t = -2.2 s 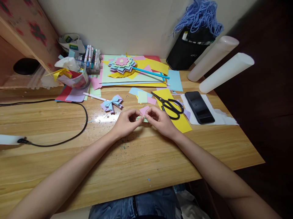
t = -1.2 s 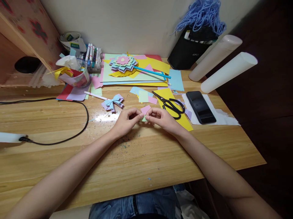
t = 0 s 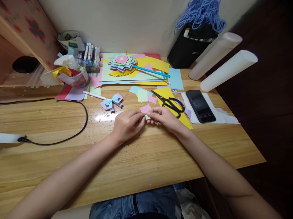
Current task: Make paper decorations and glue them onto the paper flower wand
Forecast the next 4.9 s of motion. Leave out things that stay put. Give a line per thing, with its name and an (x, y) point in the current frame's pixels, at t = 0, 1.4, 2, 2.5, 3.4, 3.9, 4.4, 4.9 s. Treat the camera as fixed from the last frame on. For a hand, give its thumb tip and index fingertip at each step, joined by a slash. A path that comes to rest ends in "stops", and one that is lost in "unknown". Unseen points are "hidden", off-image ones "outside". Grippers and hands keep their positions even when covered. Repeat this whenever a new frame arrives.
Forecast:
left hand: (143, 119)/(145, 117) (145, 117)/(143, 118) (146, 119)/(143, 118) (144, 118)/(143, 120) (142, 119)/(142, 121) (144, 120)/(143, 122) (144, 120)/(142, 123) (143, 116)/(143, 119)
right hand: (146, 113)/(147, 118) (144, 117)/(147, 119) (144, 117)/(147, 120) (143, 118)/(146, 121) (144, 118)/(147, 121) (143, 117)/(147, 120) (143, 118)/(146, 121) (147, 111)/(150, 115)

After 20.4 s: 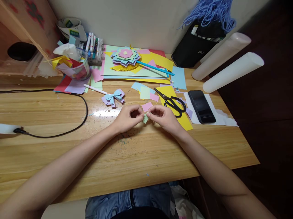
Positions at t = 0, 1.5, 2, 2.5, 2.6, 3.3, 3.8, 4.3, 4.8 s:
small light green paper piece: (145, 119) (148, 121) (147, 124) (147, 124) (147, 124) (147, 125) (148, 120) (148, 120) (147, 114)
left hand: (145, 116)/(142, 119) (146, 119)/(144, 122) (144, 124)/(142, 126) (144, 123)/(142, 125) (145, 124)/(144, 125) (142, 125)/(142, 126) (145, 121)/(144, 121) (146, 121)/(143, 123) (145, 116)/(143, 117)
right hand: (146, 115)/(148, 115) (147, 122)/(149, 120) (146, 124)/(149, 123) (148, 122)/(149, 120) (147, 123)/(149, 120) (146, 124)/(148, 122) (146, 118)/(150, 117) (146, 118)/(148, 117) (148, 112)/(150, 113)

